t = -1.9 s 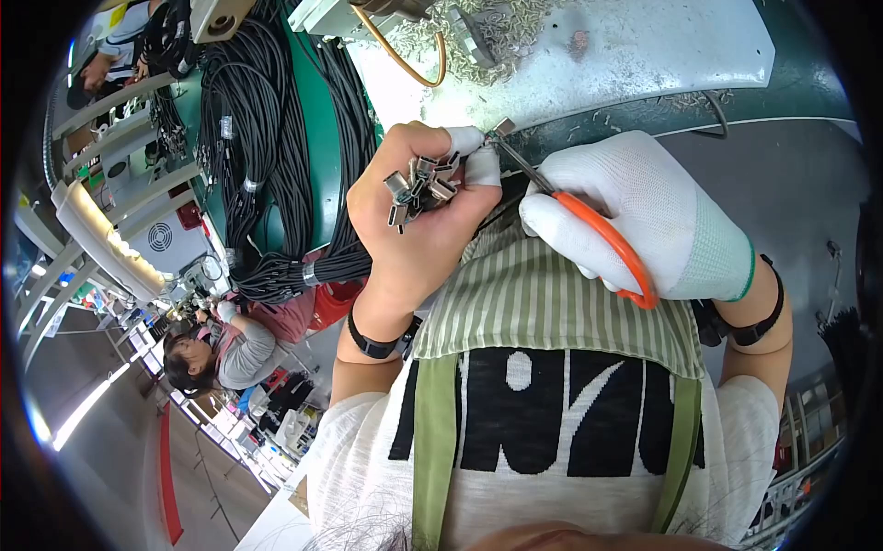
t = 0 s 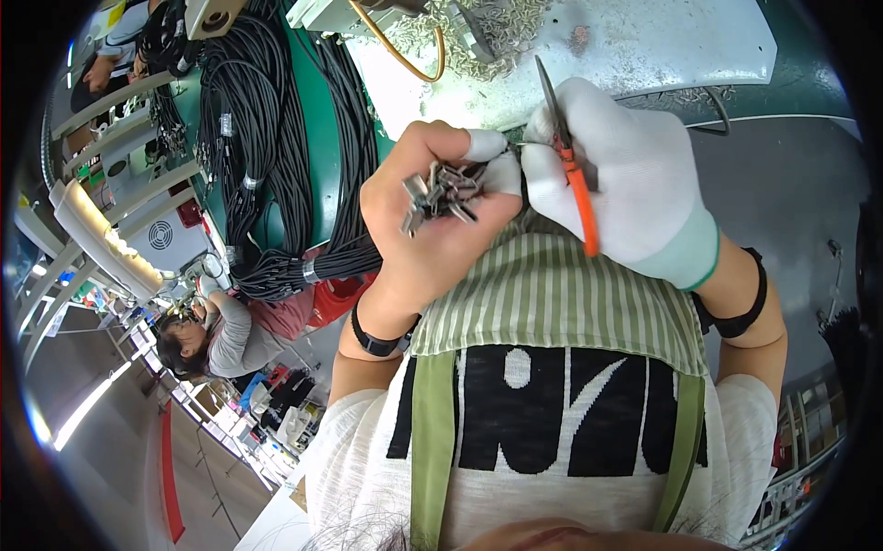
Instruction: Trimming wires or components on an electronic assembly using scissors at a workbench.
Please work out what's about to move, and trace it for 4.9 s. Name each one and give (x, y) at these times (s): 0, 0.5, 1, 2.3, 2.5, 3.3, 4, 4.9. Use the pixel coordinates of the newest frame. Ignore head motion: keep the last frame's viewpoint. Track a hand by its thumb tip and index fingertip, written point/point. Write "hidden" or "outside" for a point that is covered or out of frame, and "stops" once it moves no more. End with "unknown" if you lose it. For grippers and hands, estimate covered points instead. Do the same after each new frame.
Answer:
orange-handled scissors: (570, 163) (617, 224) (637, 223) (632, 173) (545, 178) (612, 141) (598, 202) (562, 195)
bunch of black cables with metal USB plugs: (441, 196) (408, 170) (426, 175) (411, 166) (459, 166) (451, 151) (485, 255) (468, 190)
left hand: (506, 175)/(485, 145) (490, 177)/(489, 149) (507, 190)/(506, 160) (499, 174)/(494, 116) (535, 164)/(520, 109) (513, 146)/(516, 129) (532, 249)/(541, 209) (499, 158)/(484, 133)
right hand: (544, 158)/(556, 134) (578, 245)/(588, 255) (604, 238)/(623, 272) (608, 178)/(615, 148) (525, 172)/(524, 132) (560, 147)/(561, 140) (561, 223)/(557, 208) (540, 189)/(540, 174)

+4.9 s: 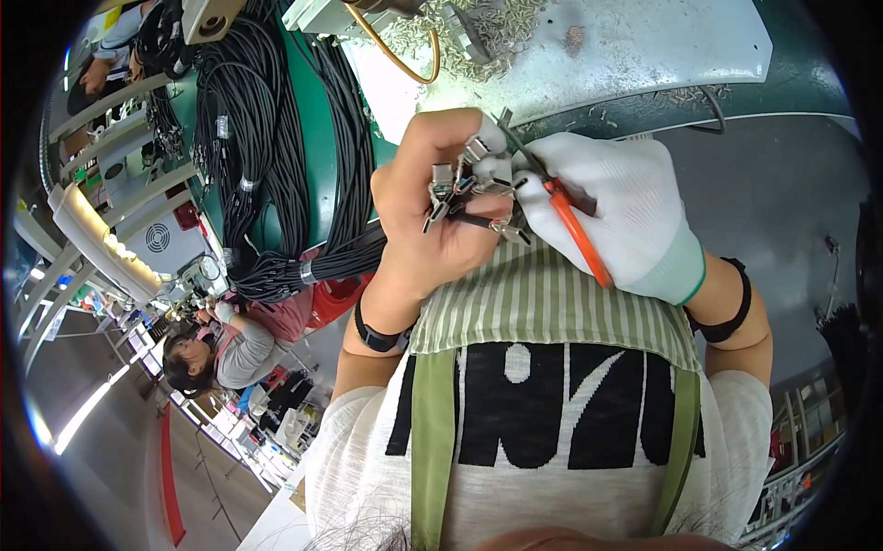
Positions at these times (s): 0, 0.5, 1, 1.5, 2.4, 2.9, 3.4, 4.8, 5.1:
orange-handled scissors: (556, 196) (535, 175) (532, 19) outside outside (584, 115) (558, 177) (636, 155) (608, 148)
bunch of black cables with metal USB plugs: (462, 193) (415, 140) (369, 48) (368, 28) (369, 31) (402, 131) (394, 139) (437, 158) (448, 172)
left hand: (492, 160)/(477, 135) (488, 140)/(474, 123) (417, 35)/(412, 43) (424, 24)/(416, 36) (424, 20)/(422, 37) (461, 119)/(475, 114) (482, 145)/(495, 137) (526, 173)/(537, 155) (543, 203)/(553, 183)
right hand: (534, 190)/(534, 175) (525, 151)/(531, 133) (488, 14)/(515, 25) outside/(471, 17) outside/(475, 18) (549, 129)/(566, 140) (542, 181)/(559, 166) (599, 172)/(607, 155) (575, 149)/(578, 136)

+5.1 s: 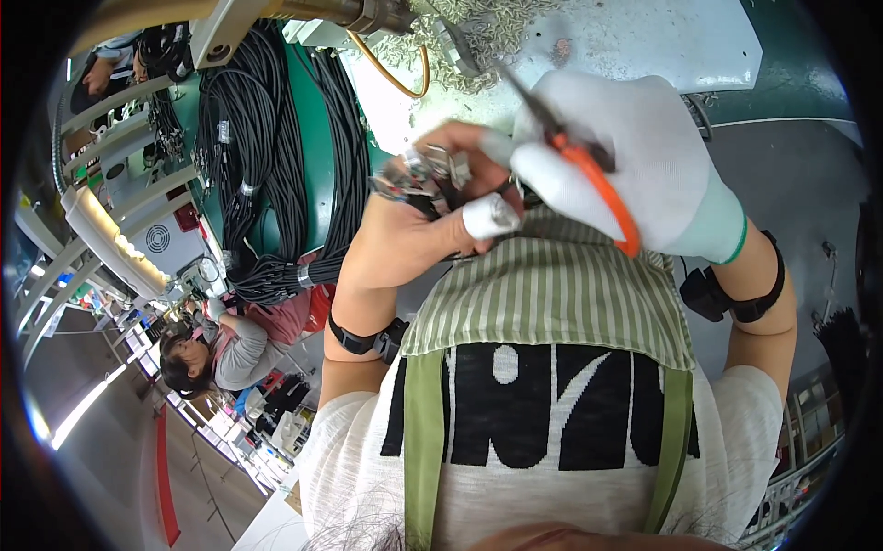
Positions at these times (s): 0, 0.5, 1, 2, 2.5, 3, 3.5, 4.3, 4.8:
orange-handled scissors: (571, 154) (573, 186) (548, 166) (518, 185) (535, 85) (476, 16) (472, 2) (562, 56) (568, 107)
bunch of black cables with metal USB plugs: (425, 179) (464, 276) (372, 189) (409, 164) (352, 95) (352, 50) (357, 54) (326, 85) (425, 127)
left hand: (512, 207)/(523, 188) (498, 236)/(518, 217) (457, 171)/(448, 148) (470, 153)/(449, 130) (403, 82)/(403, 83) (413, 40)/(406, 44) (412, 40)/(403, 31) (375, 75)/(387, 79) (488, 142)/(499, 145)
right hand: (538, 157)/(544, 144) (542, 193)/(543, 220) (520, 169)/(525, 146) (506, 161)/(512, 141) (491, 88)/(521, 92) (434, 18)/(455, 26) (437, 4)/(469, 21) (518, 50)/(549, 48) (537, 111)/(543, 90)

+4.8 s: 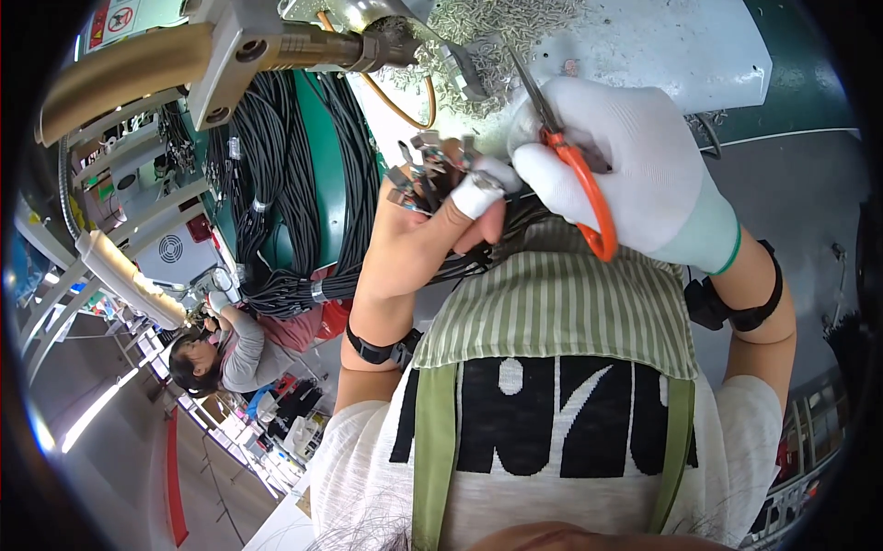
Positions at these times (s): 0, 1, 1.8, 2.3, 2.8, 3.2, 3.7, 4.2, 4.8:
orange-handled scissors: (566, 154) (584, 208) (568, 223) (569, 221) (562, 222) (548, 232) (563, 221) (565, 221) (491, 53)
bunch of black cables with metal USB plugs: (430, 172) (471, 262) (423, 186) (471, 221) (441, 213) (430, 207) (426, 202) (423, 170) (372, 82)
left hand: (490, 187)/(500, 188) (505, 214)/(492, 186) (504, 186)/(484, 159) (504, 204)/(497, 168) (501, 203)/(481, 164) (496, 203)/(474, 160) (499, 188)/(478, 164) (492, 171)/(476, 153) (424, 68)/(421, 75)
right hand: (535, 161)/(542, 136) (525, 209)/(542, 200) (574, 202)/(570, 171) (546, 222)/(550, 206) (530, 220)/(548, 214) (517, 220)/(536, 210) (539, 205)/(546, 193) (532, 219)/(551, 217) (460, 67)/(467, 72)

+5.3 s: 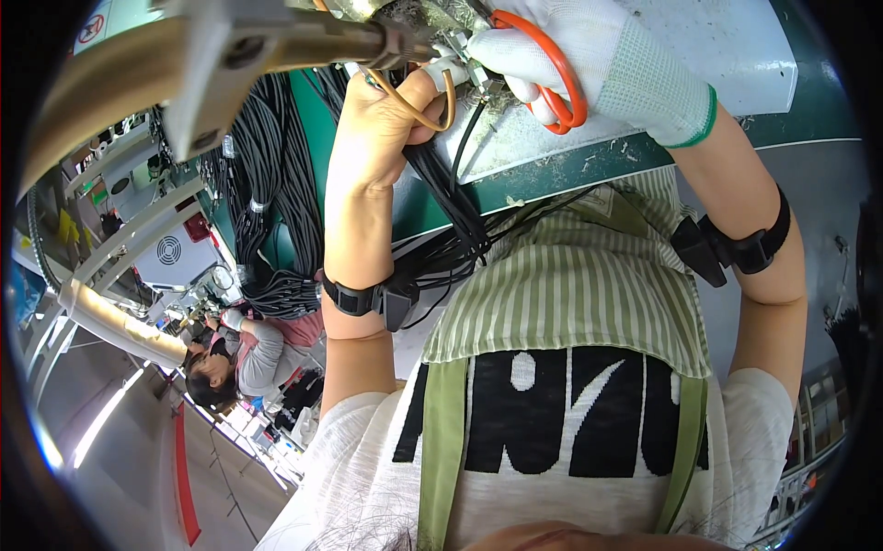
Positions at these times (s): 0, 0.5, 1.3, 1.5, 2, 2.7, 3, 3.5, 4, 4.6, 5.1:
orange-handled scissors: (527, 50) (522, 47) (564, 435) (562, 477) (557, 418) (512, 320) (529, 322) (553, 364) (530, 312) (523, 322) (548, 279)
bunch of black cables with metal USB plugs: (379, 76) (374, 77) (470, 408) (493, 428) (510, 390) (454, 292) (451, 305) (443, 297) (426, 294) (431, 286) (435, 241)
left hand: (437, 66)/(433, 85) (431, 63)/(431, 88) (511, 420)/(516, 404) (522, 443)/(531, 428) (523, 382)/(517, 387) (483, 311)/(475, 276) (478, 314)/(472, 291) (482, 298)/(475, 286) (471, 291)/(451, 279) (479, 285)/(452, 272) (490, 248)/(476, 240)
right hand: (475, 47)/(499, 77) (470, 42)/(498, 74) (534, 434)/(541, 416) (537, 471)/(544, 459) (527, 420)/(544, 412) (536, 317)/(485, 298) (538, 312)/(508, 291) (511, 336)/(513, 302) (519, 302)/(506, 283) (507, 317)/(505, 301) (519, 277)/(522, 264)

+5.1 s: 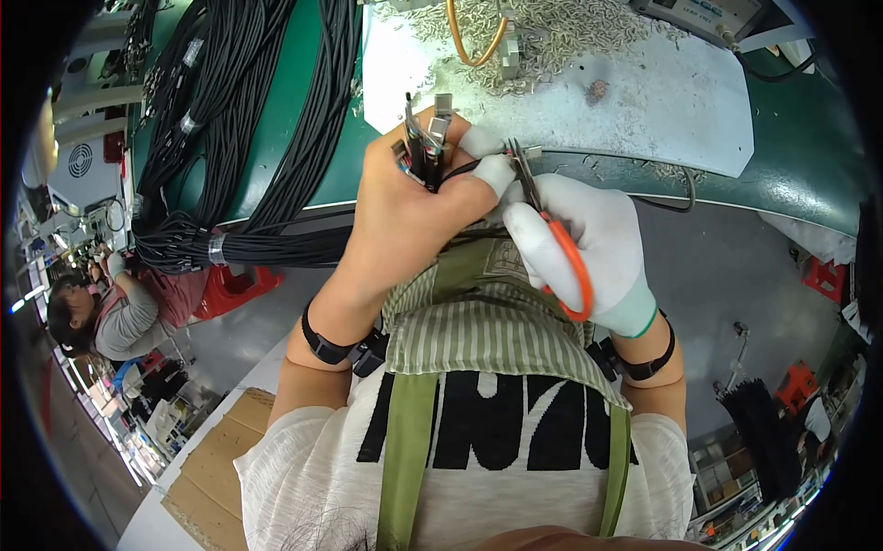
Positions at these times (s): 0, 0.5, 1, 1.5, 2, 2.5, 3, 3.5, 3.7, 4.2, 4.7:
orange-handled scissors: (549, 227) (615, 31) outside outside (656, 58) (646, 171) (675, 206) (615, 221) (619, 179) (597, 208) (576, 183)
bunch of black cables with metal USB plugs: (425, 145) outside outside (454, 36) outside (483, 161) (534, 282) (492, 138) (471, 123) (516, 181) (477, 132)
left hand: (491, 172)/(479, 156) outside/(499, 5) outside (501, 2)/(487, 1) outside/(476, 23) (577, 181)/(561, 152) (566, 228)/(608, 188) (568, 163)/(571, 139) (550, 142)/(539, 110) (555, 151)/(564, 127) (541, 137)/(535, 114)
right hand: (517, 215)/(516, 208) (595, 9)/(597, 37) outside/(577, 2) outside/(582, 2) (638, 36)/(632, 48) (628, 160)/(629, 154) (645, 167)/(649, 231) (596, 187)/(613, 176) (595, 163)/(625, 133) (578, 199)/(587, 185) (569, 165)/(575, 146)

